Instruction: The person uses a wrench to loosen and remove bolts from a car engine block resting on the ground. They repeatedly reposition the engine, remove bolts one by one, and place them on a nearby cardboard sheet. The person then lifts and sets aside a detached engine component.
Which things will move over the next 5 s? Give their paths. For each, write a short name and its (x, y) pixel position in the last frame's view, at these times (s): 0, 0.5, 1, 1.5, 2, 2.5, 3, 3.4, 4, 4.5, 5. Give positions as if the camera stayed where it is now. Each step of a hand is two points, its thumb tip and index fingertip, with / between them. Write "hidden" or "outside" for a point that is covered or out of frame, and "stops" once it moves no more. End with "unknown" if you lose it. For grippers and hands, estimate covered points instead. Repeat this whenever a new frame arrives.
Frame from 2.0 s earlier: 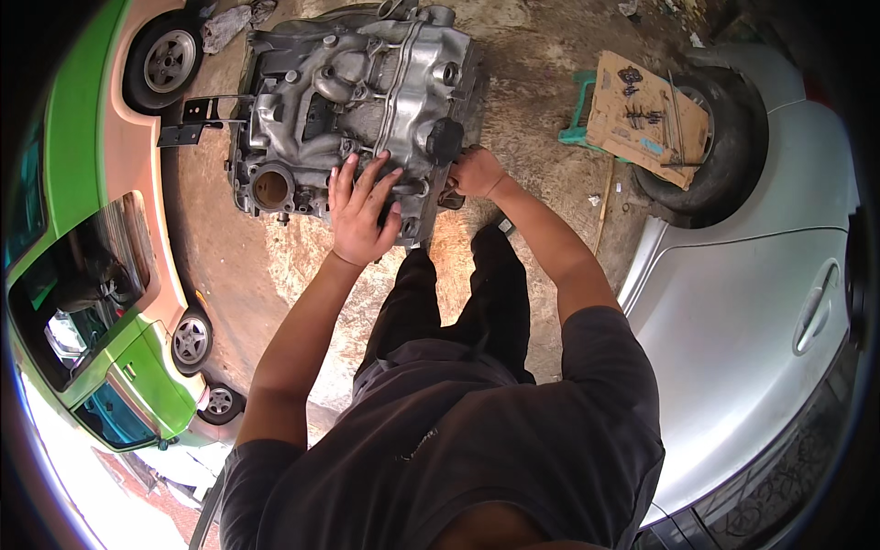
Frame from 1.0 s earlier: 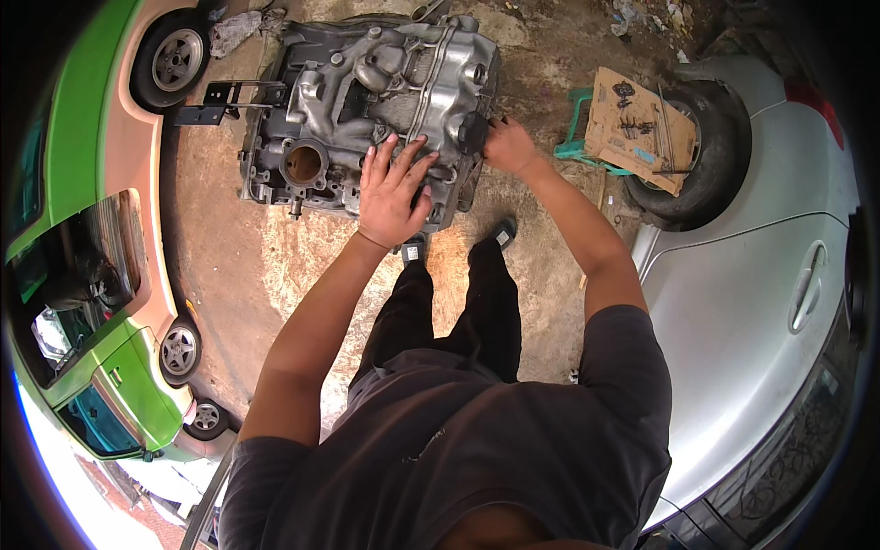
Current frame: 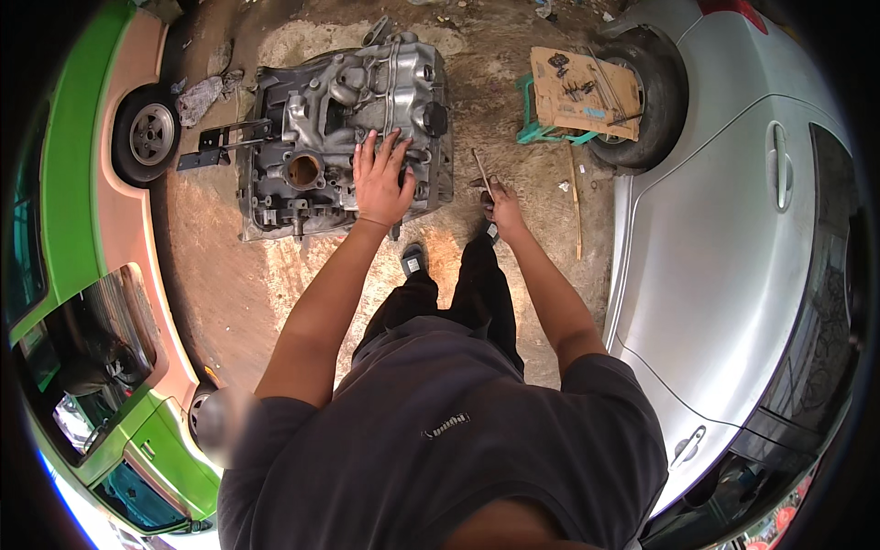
metal wrench: (484, 176) (449, 186) (439, 193) (443, 184) (445, 166) (462, 168) (445, 193) (441, 200) (451, 159) (470, 153) (445, 189)
right hand: (486, 182)/(478, 188) (448, 186)/(445, 201) (438, 187)/(438, 205) (434, 183)/(442, 189) (452, 167)/(452, 153) (462, 169)/(480, 189) (442, 180)/(450, 205) (438, 185)/(442, 210) (449, 163)/(448, 149) (478, 157)/(484, 144) (446, 187)/(447, 202)

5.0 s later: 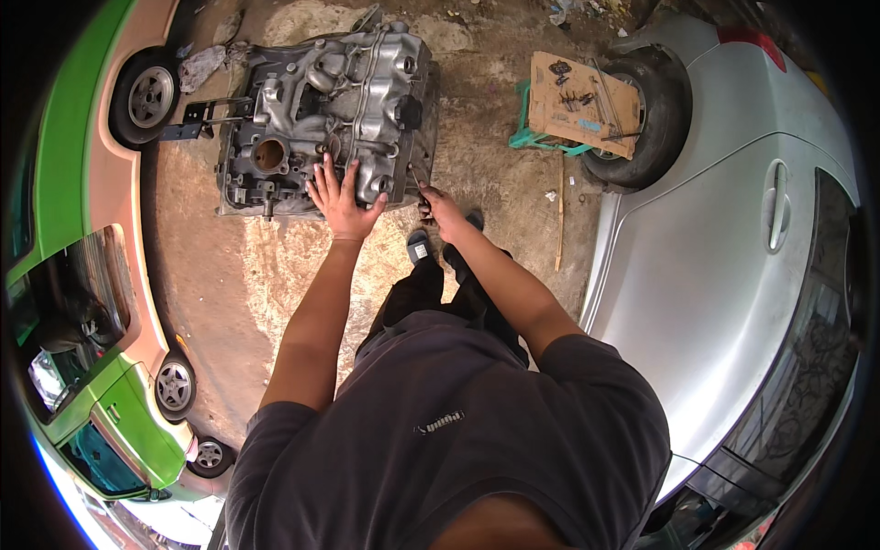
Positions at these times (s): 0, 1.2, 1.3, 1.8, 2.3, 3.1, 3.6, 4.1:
metal wrench: (419, 186) (434, 146) (434, 143) (469, 167) (417, 189) (419, 157) (429, 146) (421, 183)
left hand: (388, 192)/(356, 158) (390, 193)/(360, 158) (390, 193)/(360, 159) (389, 190)/(360, 157) (392, 198)/(312, 190) stops
right hand: (421, 183)/(421, 198) (435, 151)/(432, 136) (439, 146)/(434, 132) (468, 169)/(463, 173) (416, 181)/(418, 192) (425, 158)/(424, 146) (448, 143)/(444, 139) (419, 180)/(421, 190)

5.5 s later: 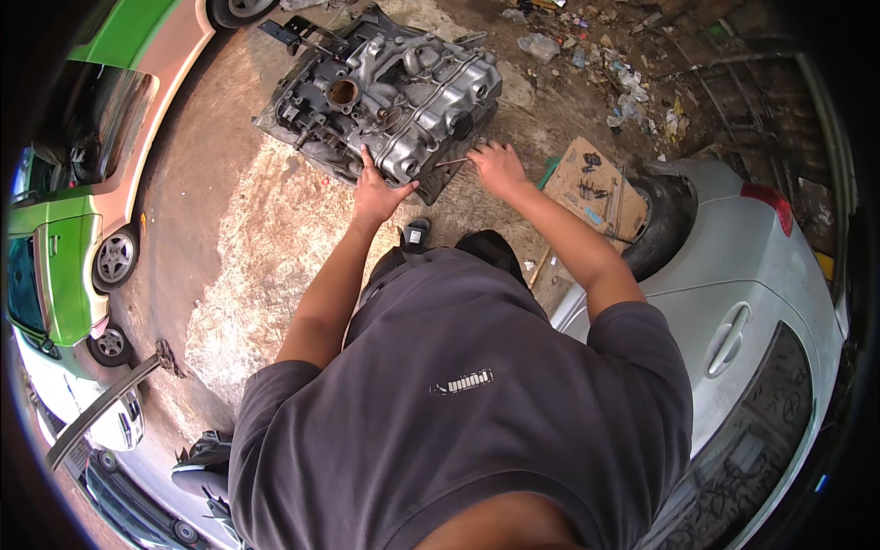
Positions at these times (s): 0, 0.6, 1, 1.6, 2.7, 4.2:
metal wrench: (458, 161) (441, 186) (424, 190) (458, 156) (440, 192) (480, 184)
right hand: (477, 166)/(473, 158) (439, 187)/(438, 195) (428, 187)/(420, 201) (461, 157)/(461, 146) (442, 188)/(437, 198) (477, 185)/(472, 183)

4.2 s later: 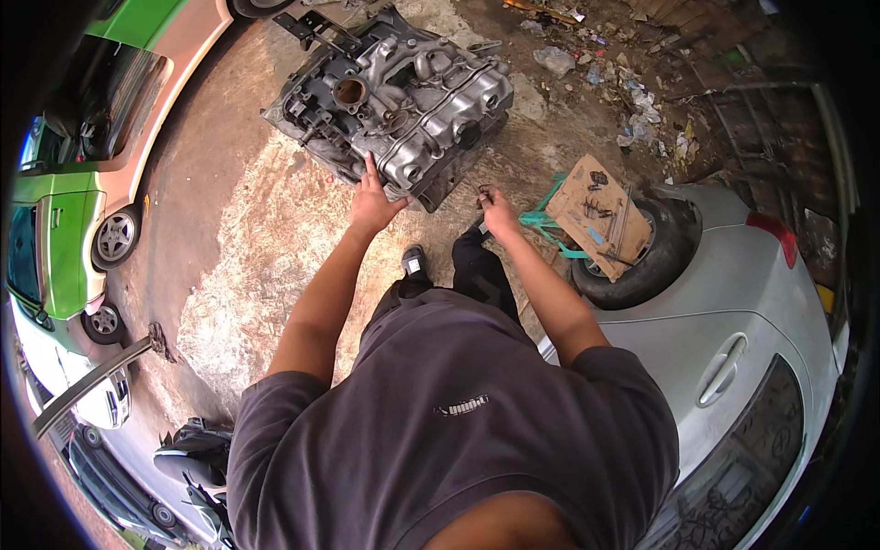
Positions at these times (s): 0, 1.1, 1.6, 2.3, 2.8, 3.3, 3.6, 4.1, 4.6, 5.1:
metal wrench: (484, 195) (435, 198) (463, 163) (456, 197) (429, 196) (432, 198) (432, 196) (459, 169) (474, 169) (445, 196)
right hand: (480, 195)/(476, 193) (433, 193)/(427, 198) (468, 167)/(469, 162) (459, 195)/(453, 203) (434, 191)/(423, 211) (435, 192)/(425, 207) (433, 193)/(425, 206) (462, 172)/(466, 164) (486, 173)/(486, 167) (448, 191)/(442, 206)

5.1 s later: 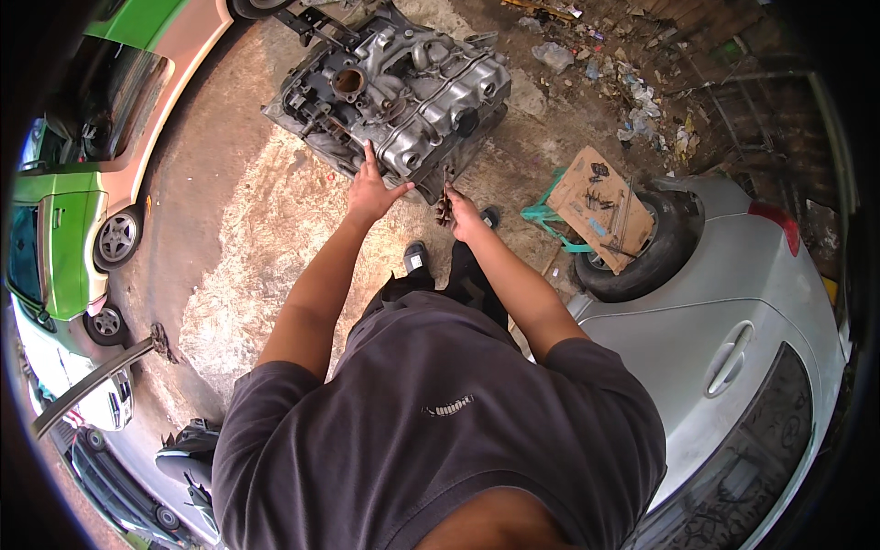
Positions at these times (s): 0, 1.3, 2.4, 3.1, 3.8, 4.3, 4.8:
metal wrench: (445, 187) (458, 161) (445, 188) (432, 188) (458, 168) (463, 166) (440, 188)
right hand: (448, 181)/(442, 197) (459, 165)/(461, 154) (447, 181)/(441, 197) (433, 182)/(423, 198) (461, 168)/(467, 159) (477, 168)/(479, 162) (444, 183)/(437, 200)

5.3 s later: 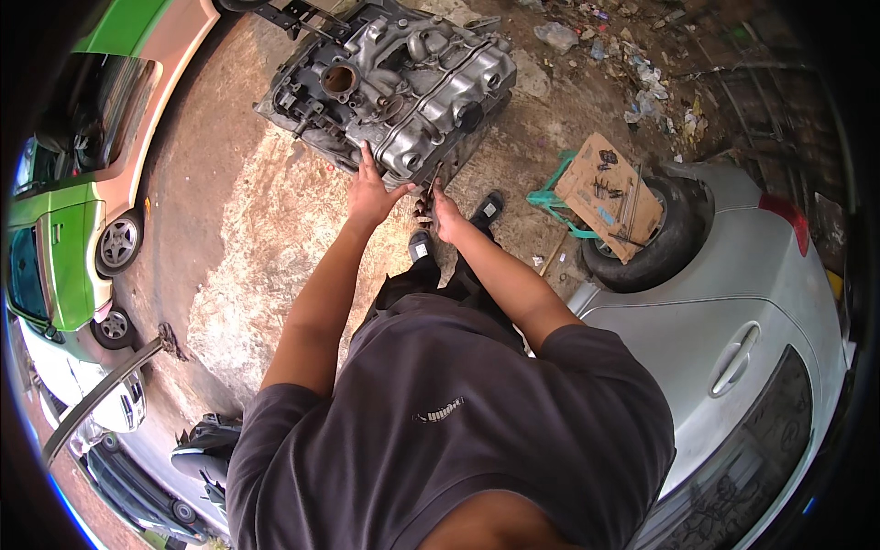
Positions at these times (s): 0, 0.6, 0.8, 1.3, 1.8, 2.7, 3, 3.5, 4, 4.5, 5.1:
metal wrench: (435, 183) (462, 154) (460, 153) (494, 152) (447, 182) (439, 179) (461, 154) (468, 159) (478, 174) (453, 185) (431, 188)
left hand: (414, 186)/(358, 141) (410, 191)/(354, 146) (402, 193)/(357, 145) (414, 186)/(360, 139) (412, 185)/(356, 138) (411, 189)/(355, 144) (412, 189)/(357, 145) (411, 188)/(357, 144) (406, 183)/(380, 133) (412, 160)/(435, 123) (419, 138)/(447, 100)
right hand: (438, 176)/(423, 199) (467, 156)/(466, 144) (475, 152)/(477, 142) (504, 161)/(503, 163) (451, 179)/(446, 199) (437, 174)/(434, 184) (461, 157)/(471, 145) (488, 165)/(485, 153) (484, 183)/(478, 189) (455, 195)/(443, 197) (435, 190)/(426, 191)

